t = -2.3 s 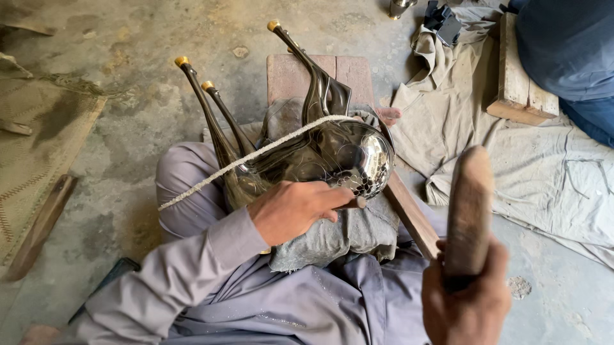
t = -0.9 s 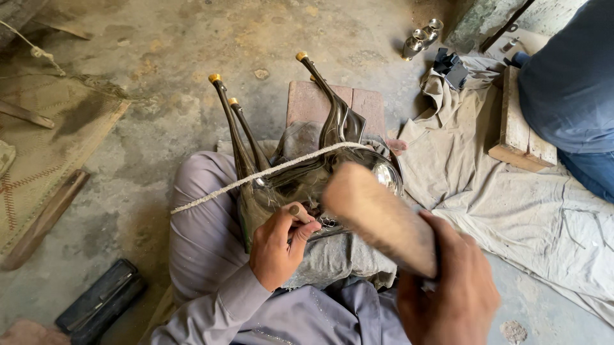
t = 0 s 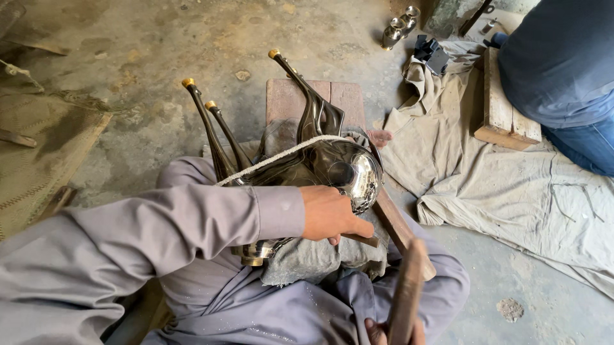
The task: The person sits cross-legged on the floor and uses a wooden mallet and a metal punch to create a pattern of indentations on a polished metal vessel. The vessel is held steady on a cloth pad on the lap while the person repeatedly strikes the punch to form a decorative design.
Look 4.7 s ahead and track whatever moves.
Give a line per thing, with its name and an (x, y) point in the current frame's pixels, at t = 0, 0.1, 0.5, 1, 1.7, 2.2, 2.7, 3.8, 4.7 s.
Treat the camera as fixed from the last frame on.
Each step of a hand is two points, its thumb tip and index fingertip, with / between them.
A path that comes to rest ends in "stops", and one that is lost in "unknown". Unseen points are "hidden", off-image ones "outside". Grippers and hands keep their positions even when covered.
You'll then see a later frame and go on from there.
wooden mallet stick: (406, 299) (429, 310) (388, 272) (416, 251) (392, 252) (399, 261) (404, 307) (405, 255) (394, 274)
small metal punch: (360, 238) (360, 240) (354, 230) (303, 210) (304, 218) (349, 227) (356, 249) (353, 220) (300, 227)
left hand: (342, 236)/(365, 237) (339, 241)/(365, 237) (331, 225)/(358, 226) (312, 224)/(303, 206) (315, 230)/(305, 211) (326, 232)/(348, 222) (338, 242)/(351, 243) (328, 224)/(345, 216) (312, 238)/(304, 223)
right hand: (368, 310)/(397, 304) (361, 307)/(390, 302) (377, 300)/(406, 289) (407, 277)/(438, 256) (413, 273)/(417, 235) (399, 294)/(427, 275) (355, 319)/(377, 309) (405, 293)/(431, 272) (405, 261)/(420, 238)

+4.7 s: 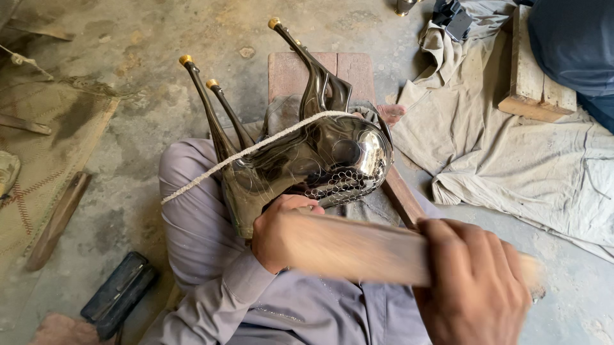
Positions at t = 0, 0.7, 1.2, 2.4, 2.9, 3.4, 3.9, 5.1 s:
wooden mallet stick: (403, 257) (452, 245) (402, 272) (434, 231) (422, 236) (410, 238) (414, 228) (460, 274)
small metal punch: (307, 209) (352, 206) (369, 216) (357, 190) (322, 198) (298, 208) hidden (365, 170)
left hand: (319, 219)/(311, 204) (336, 212)/(349, 200) (347, 211)/(363, 209) (343, 205)/(356, 183) (328, 206)/(321, 190) (315, 204)/(304, 193) (325, 202)/(319, 190) (357, 190)/(376, 154)
right hand: (415, 243)/(431, 219) (422, 271)/(457, 247) (382, 306)/(409, 290) (449, 273)/(467, 225) (463, 278)/(459, 221) (472, 264)/(472, 213) (451, 249)/(452, 194) (433, 313)/(469, 283)

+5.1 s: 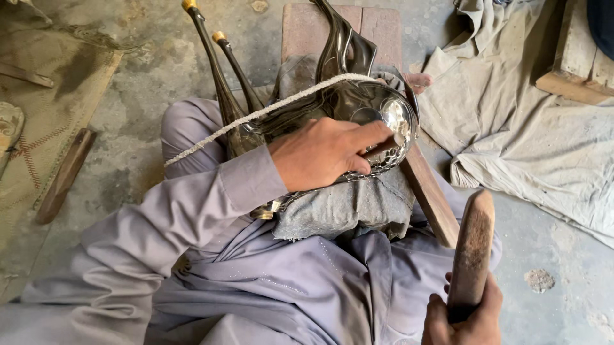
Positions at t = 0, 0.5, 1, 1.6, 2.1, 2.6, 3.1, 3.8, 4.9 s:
wooden mallet stick: (470, 261) (500, 272) (456, 191) (441, 191) (419, 201) (414, 219) (439, 190) (494, 211) (555, 223)
small metal punch: (383, 146) (403, 177) (381, 153) (345, 167) hidden hidden hidden (361, 138) (255, 140)
left hand: (372, 166)/(397, 128) (375, 169)/(420, 164) (363, 171)/(386, 140) (352, 175)/(348, 150) (334, 179)/(325, 157) (333, 178)/(320, 154) (351, 175)/(345, 152) (369, 154)/(367, 129) (277, 155)/(263, 144)
right hand: (437, 296)/(479, 270) (435, 282)/(485, 267) (486, 235)/(519, 183) (516, 244)/(500, 183) (497, 248)/(479, 182) (478, 239)/(494, 175) (498, 222)/(508, 163) (503, 262)/(532, 208) (501, 264)/(528, 264)

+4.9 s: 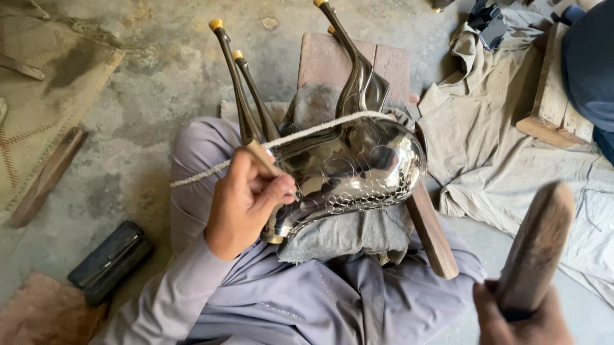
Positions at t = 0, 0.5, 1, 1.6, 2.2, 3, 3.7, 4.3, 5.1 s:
wooden mallet stick: (532, 257) (502, 287) (493, 208) (475, 189) (432, 266) (457, 267) (458, 212) (478, 200) (475, 203)
small metal punch: (266, 161) (330, 177) (338, 191) (356, 186) (400, 223) (403, 208) (352, 199) (329, 183) (374, 183)
left hand: (286, 177)/(273, 165) (349, 193)/(332, 169) (353, 201)/(337, 182) (361, 205)/(349, 187) (373, 219)/(406, 216) (376, 200)/(418, 199) (360, 210)/(354, 191) (349, 195)/(331, 179) (372, 206)/(373, 176)
right hand: (483, 292)/(507, 293) (451, 285)/(459, 277) (502, 219)/(488, 175) (495, 238)/(501, 177) (430, 293)/(456, 276) (436, 279)/(462, 263) (497, 241)/(487, 178) (505, 225)/(501, 180) (535, 256)/(525, 187)

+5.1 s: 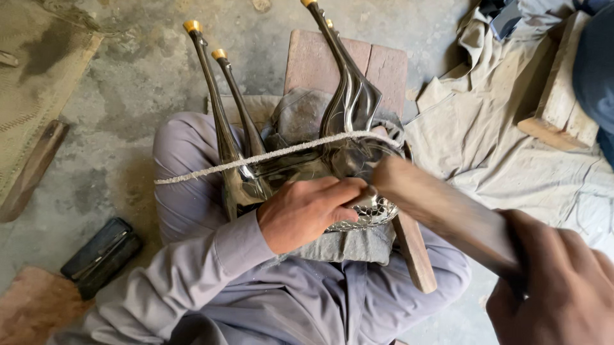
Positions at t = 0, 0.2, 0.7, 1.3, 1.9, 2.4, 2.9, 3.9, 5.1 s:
wooden mallet stick: (460, 222) (462, 236) (493, 306) (459, 216) (408, 240) (425, 271) (424, 313) (445, 197) (392, 297)
small metal punch: (361, 196) (384, 206) (403, 228) (364, 191) (375, 208) (383, 221) (380, 251) (336, 191) (369, 259)
left hand: (356, 220)/(360, 190) (365, 208)/(384, 199) (373, 219)/(414, 218) (360, 215)/(366, 186) (329, 221)/(321, 204) (361, 232)/(396, 212) (354, 239)/(385, 253) (338, 208)/(338, 184) (343, 238)/(366, 256)
right hand: (513, 281)/(512, 213) (484, 284)/(506, 243) (435, 307)/(476, 287) (499, 266)/(522, 209) (479, 270)/(478, 219) (399, 278)/(409, 266) (365, 275)/(380, 267) (457, 257)/(498, 208) (334, 283)/(354, 287)

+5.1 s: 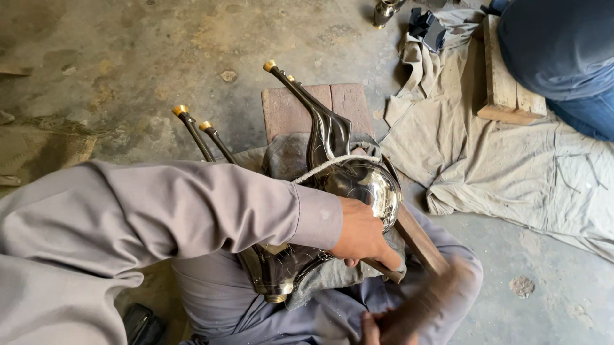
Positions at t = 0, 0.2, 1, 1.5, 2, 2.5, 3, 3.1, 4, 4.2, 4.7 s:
wooden mallet stick: (422, 307) (417, 310) (423, 268) (412, 216) (420, 254) (453, 320) (437, 319) (416, 284) (371, 233) (404, 262) (430, 259)
small metal punch: (386, 270) (382, 276) (382, 244) (328, 218) (359, 228) (380, 268) (381, 273) (380, 261) (303, 234) (293, 218) (360, 232)
left hand: (356, 258)/(383, 269) (363, 264)/(380, 275) (347, 239)/(385, 234) (335, 236)/(330, 208) (348, 250)/(359, 221) (349, 254)/(380, 261) (353, 258)/(380, 267) (353, 252)/(380, 254) (320, 240)/(302, 235) (315, 232)/(307, 214) (344, 254)/(359, 224)
right hand: (362, 309)/(382, 308) (365, 311)/(386, 310) (415, 304)/(435, 289) (438, 263)/(455, 221) (433, 303)/(456, 290) (383, 322)/(405, 317) (372, 313)/(394, 308) (389, 311)/(412, 304) (445, 279)/(438, 243) (445, 304)/(442, 243) (442, 301)/(463, 259)

